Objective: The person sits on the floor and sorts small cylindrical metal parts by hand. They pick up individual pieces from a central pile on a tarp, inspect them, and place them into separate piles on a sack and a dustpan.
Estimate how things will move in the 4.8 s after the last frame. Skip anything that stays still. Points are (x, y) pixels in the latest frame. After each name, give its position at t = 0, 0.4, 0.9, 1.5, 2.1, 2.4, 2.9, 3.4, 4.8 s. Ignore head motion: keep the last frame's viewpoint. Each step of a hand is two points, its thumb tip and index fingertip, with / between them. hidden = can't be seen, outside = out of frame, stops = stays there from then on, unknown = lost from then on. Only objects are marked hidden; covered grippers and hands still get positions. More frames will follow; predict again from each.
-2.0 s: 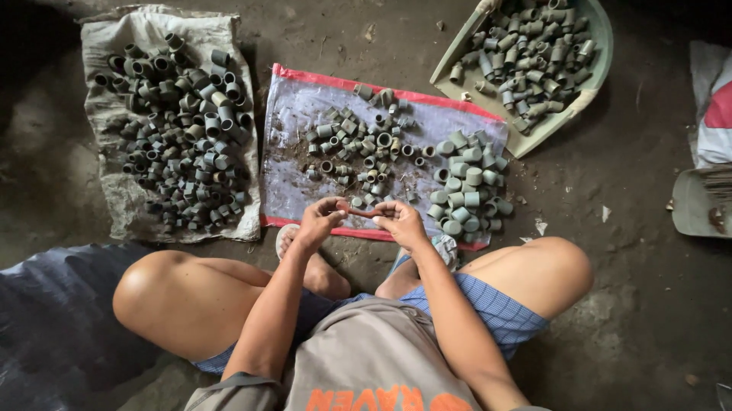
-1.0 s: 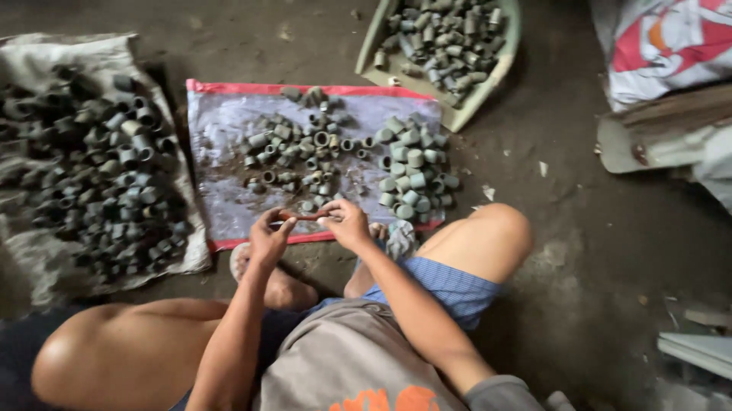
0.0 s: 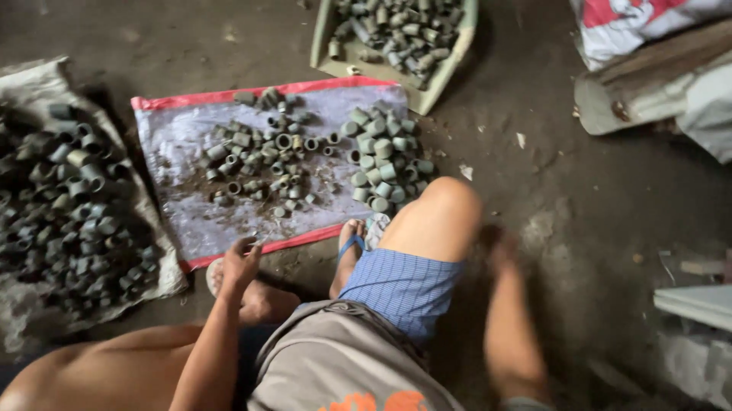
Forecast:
reddish-brown strip: (489, 237) (660, 102) (600, 114) stops
small dark grey pipe fittings: hidden hidden hidden (334, 182) (309, 206) (286, 205) (288, 205) (298, 196) (291, 209)
handful of small grey pipe fittings: hidden hidden hidden (274, 205) (274, 205) (274, 205) (272, 213) (272, 201) (253, 226)
left hand: (258, 244)/(254, 236) (263, 237)/(261, 231) (271, 227)/(268, 221) (262, 234)/(261, 229) (264, 228)/(263, 221) (272, 226)/(266, 214) (280, 225)/(279, 213) (274, 198)/(280, 200) (243, 216)/(255, 209)
right hand: (489, 227)/(492, 226) (613, 164)/(649, 154) (386, 119)/(384, 118) (334, 185)/(333, 174) (306, 210)/(306, 202) (288, 213)/(276, 195) (291, 210)/(284, 200) (288, 200)/(285, 187) (274, 223)/(280, 210)

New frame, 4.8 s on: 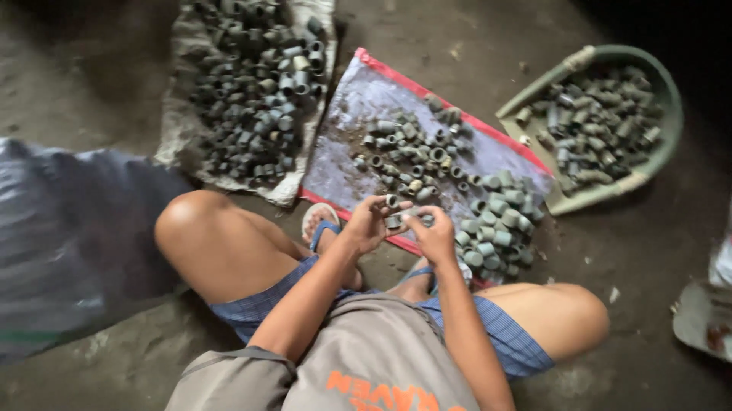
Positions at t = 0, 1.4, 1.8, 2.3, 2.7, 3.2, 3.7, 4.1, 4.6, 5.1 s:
small dark grey pipe fittings: (426, 219) (408, 231) (410, 233) (408, 233) (406, 233) (405, 231) (403, 231) (403, 231) (406, 232) (411, 233)
handful of small grey pipe fittings: (392, 211) (367, 216) (349, 206) (349, 206) (356, 203) (357, 212) (360, 208) (354, 203) (306, 156) (273, 143)
left hand: (387, 198)/(398, 198) (374, 198)/(372, 204) (342, 185)/(348, 192) (346, 185)/(350, 192) (364, 196)/(359, 190) (350, 183)/(360, 195) (359, 188)/(361, 192) (344, 186)/(360, 187) (306, 146)/(308, 148) (261, 132)/(267, 136)
right hand: (405, 220)/(415, 213) (408, 223)/(404, 223) (409, 224)/(403, 225) (408, 226)/(403, 226) (408, 226)/(401, 219) (408, 226)/(401, 219) (406, 225)/(400, 218) (406, 224)/(399, 217) (408, 225)/(401, 219) (414, 228)/(408, 220)

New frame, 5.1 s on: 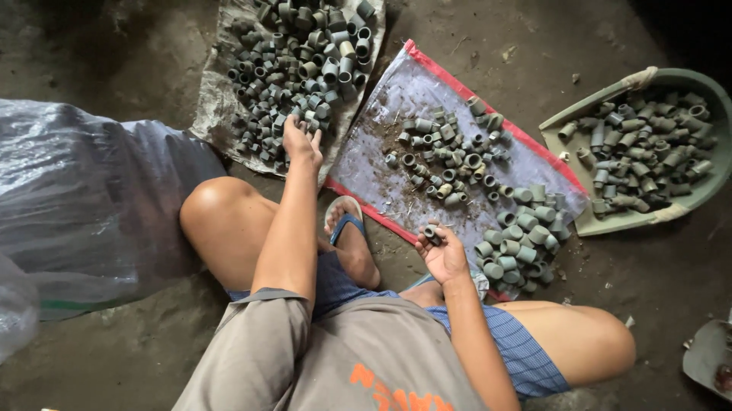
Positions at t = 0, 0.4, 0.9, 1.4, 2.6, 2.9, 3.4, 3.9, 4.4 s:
small dark grey pipe fittings: (432, 235) (432, 235) (428, 236) (436, 254) (417, 225) (388, 218) (274, 101) hidden hidden
short grey pipe socket: (391, 161) (391, 161) (391, 161) (391, 159) (411, 209) (384, 189) (348, 163) (353, 157) (340, 149)
left hand: (293, 114)/(298, 118) (288, 119)/(293, 124) (352, 155)/(353, 145) (380, 186)/(380, 180) (406, 190)/(420, 203) (392, 196)/(401, 204) (258, 87)/(264, 89) (358, 176)/(356, 161) (338, 167)/(340, 161)
right hand: (437, 230)/(431, 222) (435, 229)/(429, 221) (431, 230)/(426, 222) (438, 247)/(433, 240) (431, 218)/(413, 207) (422, 227)/(408, 211) (431, 216)/(416, 210) (401, 227)/(398, 222) (406, 223)/(402, 220)

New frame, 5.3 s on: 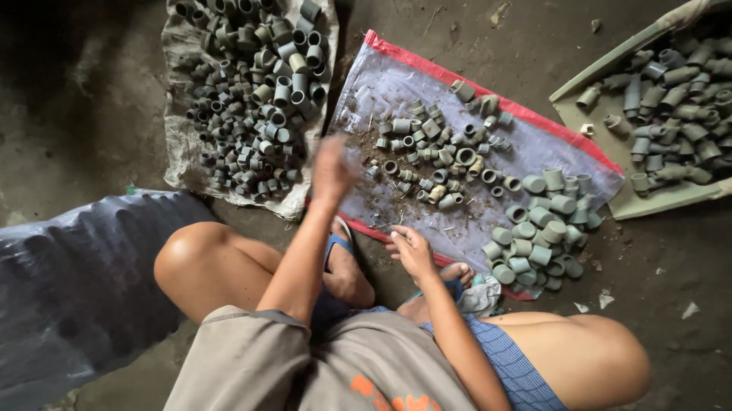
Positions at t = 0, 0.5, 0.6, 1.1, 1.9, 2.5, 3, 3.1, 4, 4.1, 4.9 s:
small pale grey pipe fitting: (373, 172) (368, 173) (361, 165) (221, 125) hidden hidden hidden hidden hidden hidden hidden
handful of dirty grey pipe fittings: hidden hidden hidden hidden (381, 168) (398, 144) (406, 161) (405, 165) (326, 153) (295, 152) (237, 141)
left hand: (354, 156)/(340, 134) (376, 179)/(368, 167) (359, 167)/(358, 160) (223, 127)/(232, 131) (385, 176)/(384, 162) (409, 145)/(401, 139) (405, 159)/(407, 148) (405, 155)/(405, 150) (318, 134)/(318, 146) (286, 132)/(286, 148) (205, 140)/(225, 124)
right hand: (394, 233)/(392, 226) (395, 235)/(394, 228) (396, 234)/(395, 228) (401, 236)/(402, 229) (502, 230)/(506, 209) (511, 215)/(513, 194) (510, 221)/(512, 200) (509, 221)/(512, 200) (496, 217)/(500, 197) (493, 215)/(496, 195) (474, 215)/(480, 196)

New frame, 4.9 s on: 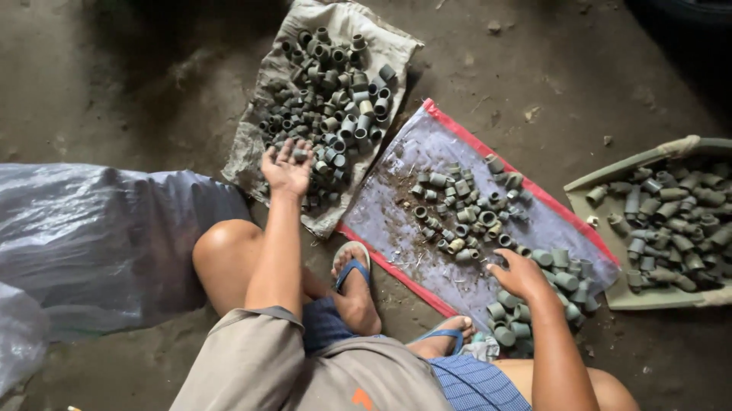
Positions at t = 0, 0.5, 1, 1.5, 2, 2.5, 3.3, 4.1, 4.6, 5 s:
handful of dirty grey pipe fittings: (296, 154) (268, 155) hidden hidden hidden hidden hidden hidden hidden hidden
grey pipe coupling: (437, 179) (437, 179) (437, 179) (443, 174) (522, 256) (530, 261) (534, 262) (476, 272) (438, 261) (418, 254)
olive-grey threaded pipe adapter: (494, 164) (494, 164) (494, 164) (494, 164) (494, 164) (487, 154) (504, 185) (453, 256) (416, 246) (398, 239)
left hand: (271, 146)/(291, 138) (268, 148)/(259, 149) (431, 202)/(437, 187) (450, 193)/(454, 186) (526, 255)/(521, 251) (480, 181)/(492, 167) (495, 207)/(496, 195) (461, 254)/(456, 254) (422, 244)/(419, 246) (399, 233)/(398, 233)
right hand: (490, 267)/(496, 252) (491, 265)/(495, 251) (503, 269)/(505, 253) (520, 270)/(521, 255) (522, 264)/(524, 249) (522, 264)/(525, 262) (526, 263)/(529, 255) (458, 268)/(464, 257) (417, 256)/(424, 249) (396, 250)/(405, 240)

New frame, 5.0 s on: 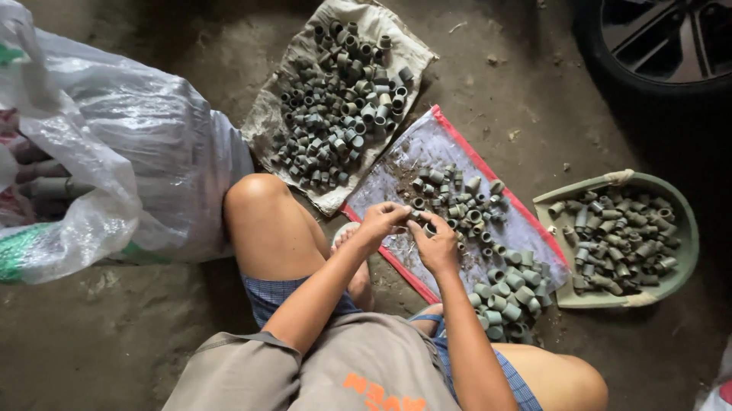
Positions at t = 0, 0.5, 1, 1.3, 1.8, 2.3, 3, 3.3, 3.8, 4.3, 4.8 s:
grey pipe coupling: (429, 228) (415, 259) (428, 236) (423, 230) (376, 191) (375, 187) (347, 137) hidden hidden hidden hidden
olive-grey threaded pipe adapter: (412, 213) (325, 155) hidden hidden hidden hidden hidden hidden hidden hidden hidden
grey pipe reducer: hidden hidden hidden hidden (450, 247) (450, 247) (450, 247) (450, 247) (449, 250) (443, 249) (414, 237)
left hand: (412, 209)/(409, 211) (318, 153)/(328, 158) (410, 211)/(412, 213) (414, 226)/(413, 230) (378, 193)/(368, 190) (378, 187)/(369, 187) (362, 159)/(361, 156) (364, 159)/(366, 151) (406, 240)/(410, 227) (446, 254)/(439, 244) (416, 229)/(418, 242)
right hand: (411, 222)/(419, 214) (412, 245)/(413, 241) (412, 236)/(430, 224) (412, 232)/(427, 220) (409, 257)/(412, 247) (402, 265)/(402, 261) (408, 274)/(410, 271) (444, 255)/(458, 251) (437, 255)/(451, 250) (440, 257)/(452, 254) (445, 250)/(443, 251)

